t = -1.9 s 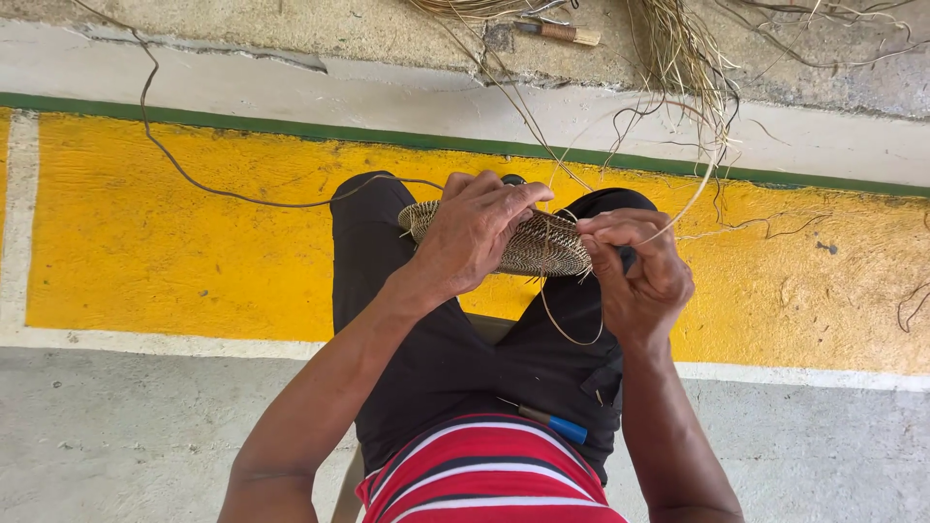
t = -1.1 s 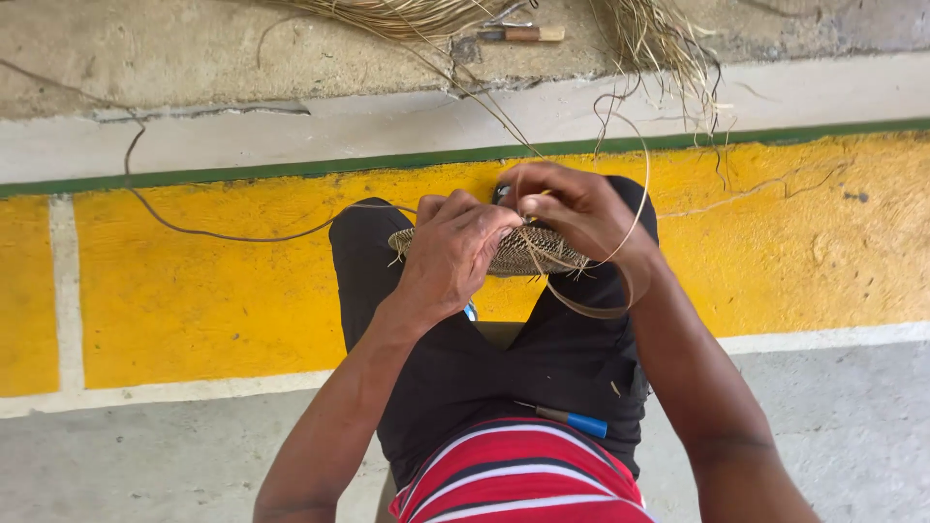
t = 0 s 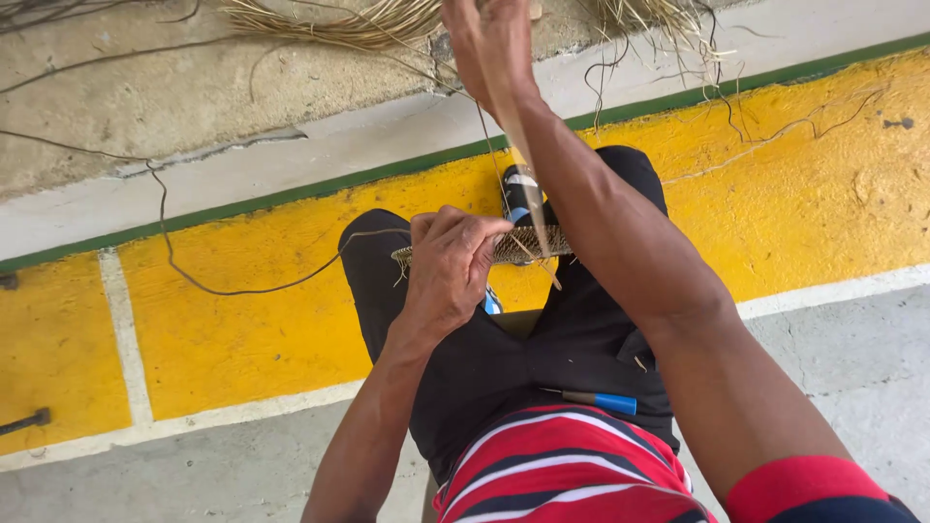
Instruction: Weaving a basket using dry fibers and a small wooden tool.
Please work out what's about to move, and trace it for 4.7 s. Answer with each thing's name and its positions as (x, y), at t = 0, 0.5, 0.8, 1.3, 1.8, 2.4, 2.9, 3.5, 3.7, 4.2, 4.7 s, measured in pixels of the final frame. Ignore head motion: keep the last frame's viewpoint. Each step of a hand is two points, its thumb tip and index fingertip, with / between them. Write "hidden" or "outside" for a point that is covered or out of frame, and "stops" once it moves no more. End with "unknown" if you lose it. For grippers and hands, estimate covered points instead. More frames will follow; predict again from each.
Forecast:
long pale fiber strand: (526, 182) (569, 350) (604, 304) (508, 207) (526, 195) (505, 167) (599, 202) (602, 189) (624, 207) (568, 207) (592, 241)
left hand: (501, 238)/(508, 225) (501, 238)/(517, 214) (501, 243)/(518, 219) (503, 246)/(520, 224) (505, 248)/(524, 229) (497, 235)/(509, 209) (492, 230)/(500, 194) (489, 232)/(503, 196) (495, 233)/(504, 214) (495, 237)/(508, 224) (506, 250)/(527, 220)
right hand: outside/(466, 23) (562, 146)/(542, 147) (520, 213)/(506, 207) (534, 57)/(527, 61) (538, 39)/(522, 66) (516, 246)/(533, 206) (527, 240)/(535, 235) (520, 239)/(522, 232) (533, 238)/(530, 217) (522, 194)/(509, 179) (563, 204)/(553, 189)

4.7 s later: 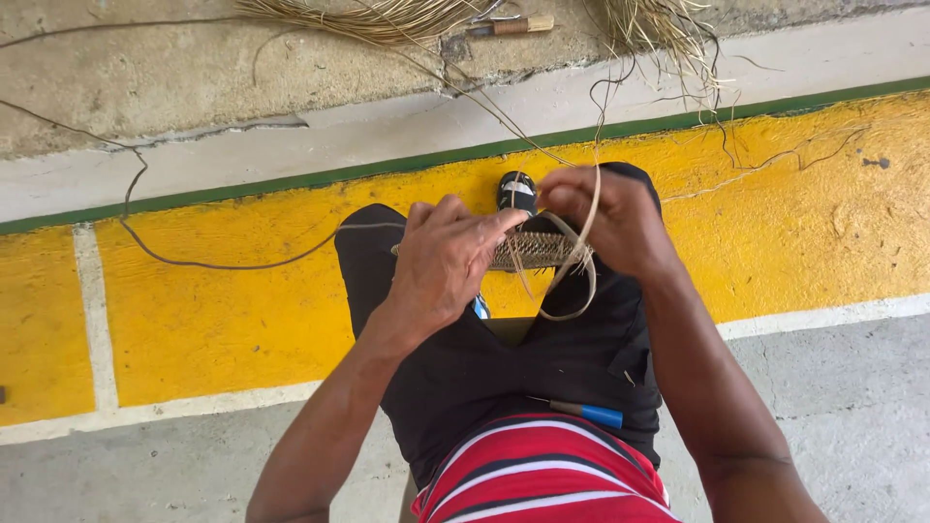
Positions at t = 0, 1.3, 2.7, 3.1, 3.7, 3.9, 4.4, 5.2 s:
round woven basket base: (493, 250) (479, 270) (476, 270) (472, 270) (477, 265) (475, 260) (487, 252) (476, 251)
long pale fiber strand: (584, 240) (590, 357) (588, 358) (580, 364) (579, 352) (560, 305) (594, 254) (577, 260)
left hand: (498, 245)/(521, 216) (494, 312)/(475, 293) (471, 307)/(440, 304) (498, 303)/(475, 285) (490, 293)/(491, 278) (495, 269)/(497, 251) (503, 244)/(514, 226) (494, 247)/(517, 220)
right hand: (557, 202)/(548, 186) (522, 306)/(518, 294) (520, 301)/(515, 291) (520, 302)/(526, 282) (518, 290)/(524, 263) (516, 241)/(509, 225) (539, 173)/(536, 172) (513, 131)/(508, 146)

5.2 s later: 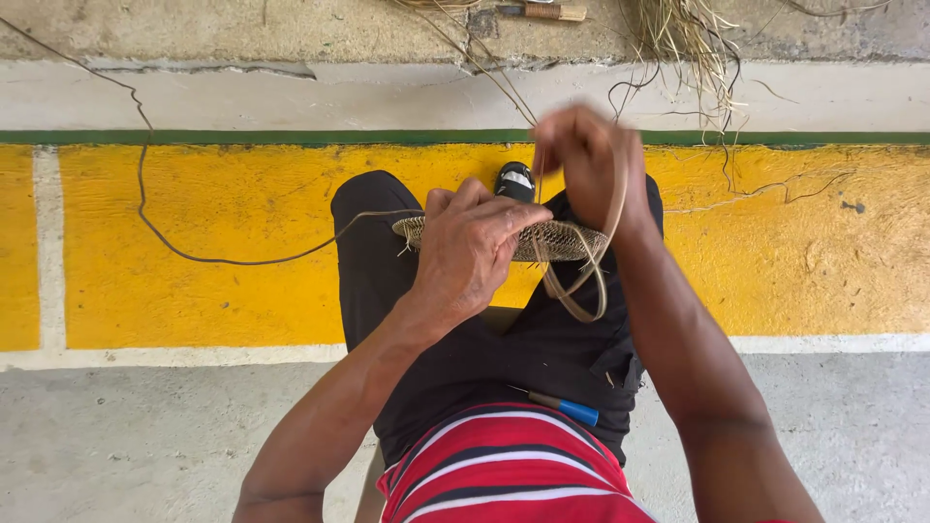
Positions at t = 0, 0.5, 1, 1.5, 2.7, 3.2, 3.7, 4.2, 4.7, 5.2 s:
blue-handled awl: (562, 405) (562, 405) (562, 405) (562, 405) (562, 405) (562, 405) (562, 405) (562, 405) (559, 403) (579, 362)
long pale fiber strand: (599, 261) (577, 348) (540, 304) (630, 308) (573, 277) (585, 217) (605, 123) (541, 173) (519, 140) (538, 151)
left hand: (519, 237)/(548, 212) (520, 237)/(545, 213) (517, 225)/(529, 192) (521, 233)/(543, 207) (523, 223)/(543, 203) (529, 234)/(550, 217) (518, 207)/(537, 192) (535, 180)/(533, 173) (518, 205)/(516, 200) (528, 215)/(529, 196)
right hand: (555, 119)/(546, 134) (556, 143)/(546, 154) outside (538, 201)/(529, 193) (542, 153)/(525, 149) unknown

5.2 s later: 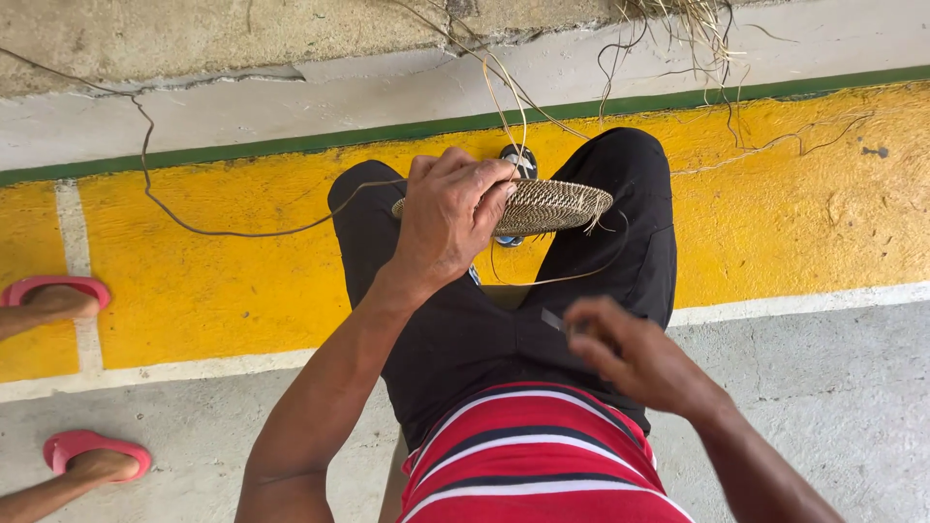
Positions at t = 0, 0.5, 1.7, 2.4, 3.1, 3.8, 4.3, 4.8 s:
blue-handled awl: (584, 334) (529, 278) (544, 278) (549, 262) (544, 270) (541, 271) (571, 370) (568, 380)
long pale fiber strand: (516, 123) (512, 135) (511, 132) (507, 131) (508, 130) (505, 134) (524, 125) (489, 125)
left hand: (513, 190)/(513, 170) (514, 207)/(514, 185) (512, 201)/(509, 181) (509, 205)/(504, 184) (501, 209)/(496, 189) (500, 211)/(495, 191) (505, 190)/(501, 177) (497, 178)/(493, 167)
right hand: (573, 361)/(574, 343) (524, 244)/(524, 240) (527, 249)/(541, 232) (530, 224)/(523, 223) (518, 241)/(524, 221) (515, 240)/(519, 225) (567, 377)/(576, 354) (502, 215)/(505, 177)

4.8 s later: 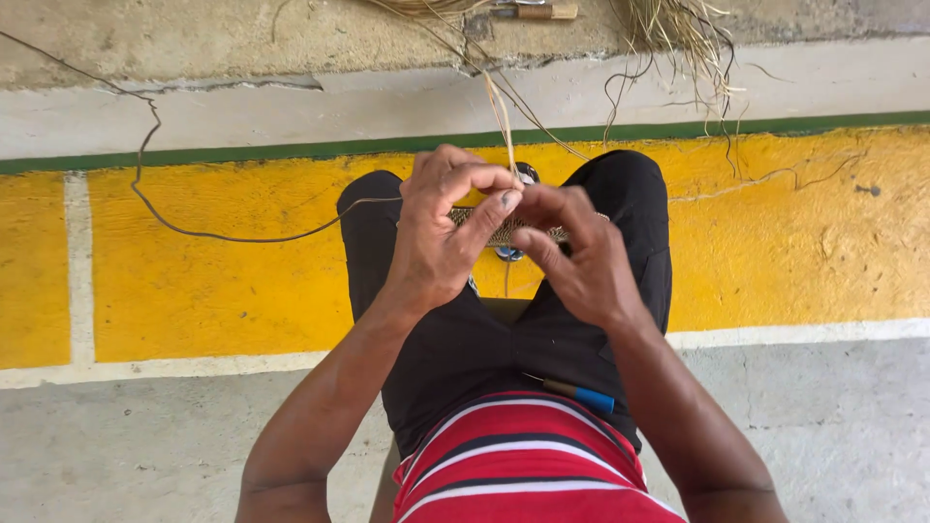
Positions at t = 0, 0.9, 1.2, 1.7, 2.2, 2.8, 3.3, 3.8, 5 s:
long pale fiber strand: (509, 145) (574, 192) (483, 150) (646, 150) (544, 173) (505, 336) (554, 231) (481, 337) (516, 332)
left hand: (515, 197)/(511, 186) (333, 68)/(333, 77) (510, 204)/(488, 194) (506, 230)/(521, 197) (508, 228)/(523, 195) (511, 231)/(525, 195) (505, 234)/(524, 195) (504, 238)/(525, 198) (505, 245)/(535, 204)
right hand: (516, 232)/(520, 195) (887, 326)/(839, 331) (626, 258)/(620, 253) (532, 241)/(543, 237) (529, 237)/(536, 232) (526, 226)/(536, 224) (531, 232)/(532, 223) (529, 231)/(530, 225) (533, 214)/(528, 214)

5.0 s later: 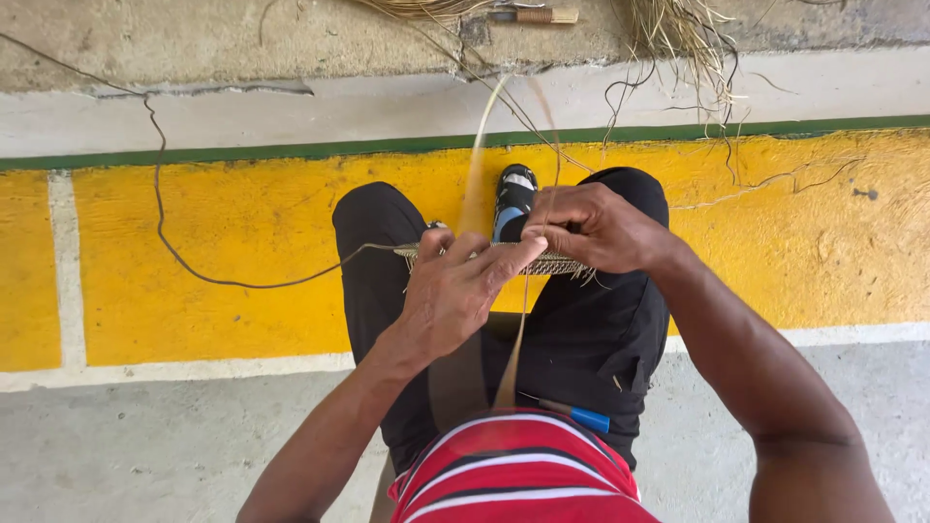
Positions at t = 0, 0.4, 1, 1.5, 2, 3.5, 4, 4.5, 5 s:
long pale fiber strand: (511, 363) (530, 302) (559, 206) (553, 255) (544, 335) hidden (464, 313) (424, 399) (453, 280)
left hand: (503, 276)/(535, 241) (502, 266)/(528, 232) (526, 254)/(531, 241) (525, 252)/(525, 240) (529, 263)/(554, 240) (533, 259)/(560, 235) (528, 255)/(556, 232) (535, 244)/(546, 219) (523, 256)/(548, 227)

